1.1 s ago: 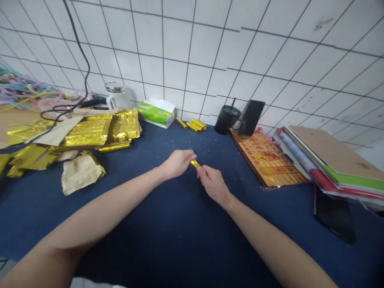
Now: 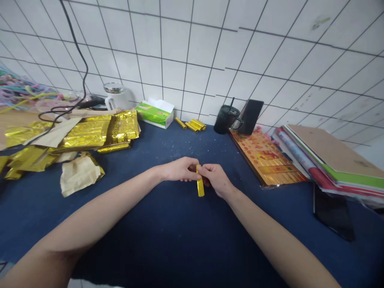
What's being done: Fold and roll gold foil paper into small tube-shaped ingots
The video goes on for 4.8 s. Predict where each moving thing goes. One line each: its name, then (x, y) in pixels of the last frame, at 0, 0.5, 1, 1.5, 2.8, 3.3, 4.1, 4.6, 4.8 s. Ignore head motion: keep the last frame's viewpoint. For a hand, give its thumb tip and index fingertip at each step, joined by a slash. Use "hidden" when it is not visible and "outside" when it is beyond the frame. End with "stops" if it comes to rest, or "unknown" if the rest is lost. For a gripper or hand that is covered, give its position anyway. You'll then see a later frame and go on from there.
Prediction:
folded gold foil paper: (200, 182) (195, 165) (193, 165) (199, 176) (199, 179) (195, 170) (202, 180) (198, 173) (195, 166)
left hand: (203, 176)/(198, 174) (195, 152)/(190, 158) (190, 154)/(189, 155) (200, 164)/(196, 170) (196, 166)/(200, 164) (196, 156)/(191, 164) (194, 165)/(199, 164) (195, 159)/(194, 164) (191, 154)/(190, 159)

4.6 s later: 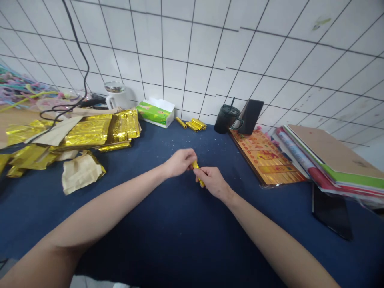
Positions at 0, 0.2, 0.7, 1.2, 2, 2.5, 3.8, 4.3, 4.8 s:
folded gold foil paper: (198, 173) (195, 166) (195, 174) (194, 165) (194, 168) (195, 163) (197, 161) (199, 164) (198, 156)
left hand: (195, 159)/(194, 163) (192, 154)/(191, 158) (194, 162)/(195, 161) (194, 156)/(191, 161) (191, 159)/(193, 157) (194, 155)/(191, 159) (194, 161)/(192, 158) (199, 164)/(196, 165) (192, 150)/(186, 152)
right hand: (194, 169)/(197, 182) (195, 170)/(198, 182) (194, 170)/(197, 182) (195, 170)/(197, 181) (197, 168)/(198, 179) (197, 167)/(198, 179) (205, 161)/(203, 164) (202, 166)/(200, 169) (207, 161)/(210, 169)

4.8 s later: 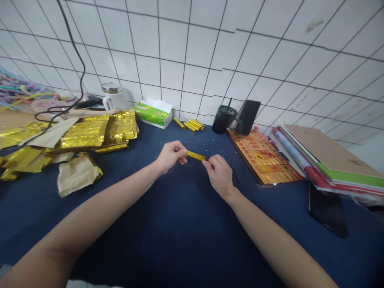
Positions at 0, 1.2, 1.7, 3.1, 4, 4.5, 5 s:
folded gold foil paper: (196, 156) (194, 171) (194, 163) (193, 162) (195, 160) (195, 154) (194, 156)
left hand: (189, 151)/(184, 152) (195, 165)/(192, 169) (189, 156)/(188, 159) (190, 152)/(187, 151) (186, 159)/(186, 155) (187, 156)/(183, 154) (187, 151)/(182, 151)
right hand: (205, 161)/(207, 169) (199, 165)/(197, 168) (203, 161)/(202, 164) (200, 163)/(201, 171) (204, 159)/(201, 170) (207, 157)/(209, 158) (202, 161)/(203, 164)

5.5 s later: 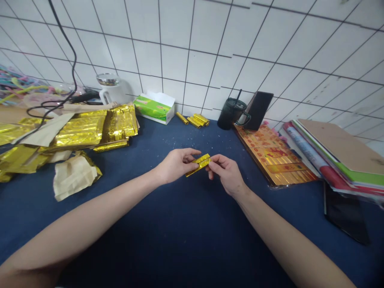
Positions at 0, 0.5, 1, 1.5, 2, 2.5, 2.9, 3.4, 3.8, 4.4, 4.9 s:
folded gold foil paper: (199, 165) (199, 167) (201, 168) (195, 173) (200, 171) (202, 169) (204, 167) (208, 165) (207, 166) stops
left hand: (198, 165)/(202, 156) (196, 166)/(204, 164) (197, 166)/(206, 167) (196, 164)/(200, 165) (199, 168)/(205, 167) (198, 171)/(207, 167) (196, 170)/(211, 165) (197, 175)/(212, 172) (198, 174)/(214, 165) (199, 174)/(215, 167) (203, 174)/(214, 167)
right hand: (209, 162)/(209, 164) (209, 163)/(209, 165) (208, 163)/(209, 167) (204, 169)/(205, 171) (204, 166)/(206, 171) (205, 166)/(206, 169) (212, 159)/(212, 163) (215, 156)/(215, 160) (213, 157)/(212, 156) (210, 160)/(212, 157) (209, 161)/(213, 156)

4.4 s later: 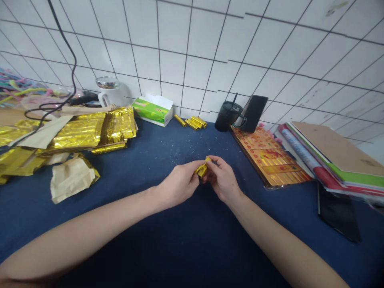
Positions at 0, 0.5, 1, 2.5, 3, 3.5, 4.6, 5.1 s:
folded gold foil paper: (203, 169) (204, 170) (206, 164) (208, 155) (205, 156) (203, 158) (206, 166) (201, 168)
left hand: (196, 175)/(211, 169) (199, 175)/(211, 168) (202, 176)/(210, 166) (196, 159)/(192, 150) (194, 158)/(193, 158) (194, 157)/(195, 148) (200, 164)/(196, 160) (196, 165)/(197, 167)
right hand: (207, 161)/(208, 159) (206, 163)/(210, 158) (208, 162)/(212, 150) (217, 156)/(216, 158) (213, 159)/(212, 161) (211, 161)/(209, 165) (205, 170)/(204, 162) (206, 172)/(199, 165)

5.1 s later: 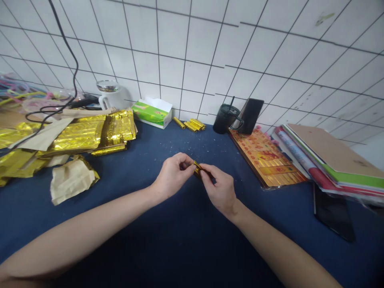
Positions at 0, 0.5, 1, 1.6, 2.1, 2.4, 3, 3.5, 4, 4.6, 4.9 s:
folded gold foil paper: (199, 170) (198, 170) (196, 182) (197, 184) (197, 185) (197, 185) (199, 190) (202, 191) (201, 181) (201, 170) (200, 169)
left hand: (195, 167)/(195, 168) (194, 171)/(195, 174) (191, 171)/(194, 171) (192, 172)/(195, 173) (194, 173)/(194, 176) (195, 173)/(195, 174) (200, 177)/(198, 177) (200, 178)/(199, 179) (194, 168)/(193, 165) (198, 170)/(199, 160) (198, 168)/(197, 162)
right hand: (204, 173)/(197, 166) (204, 172)/(197, 169) (200, 177)/(194, 170) (202, 175)/(196, 170) (202, 174)/(194, 169) (201, 171)/(197, 169) (201, 173)/(201, 174) (201, 174)/(202, 172) (199, 175)/(195, 167) (201, 173)/(196, 160) (201, 174)/(198, 160)

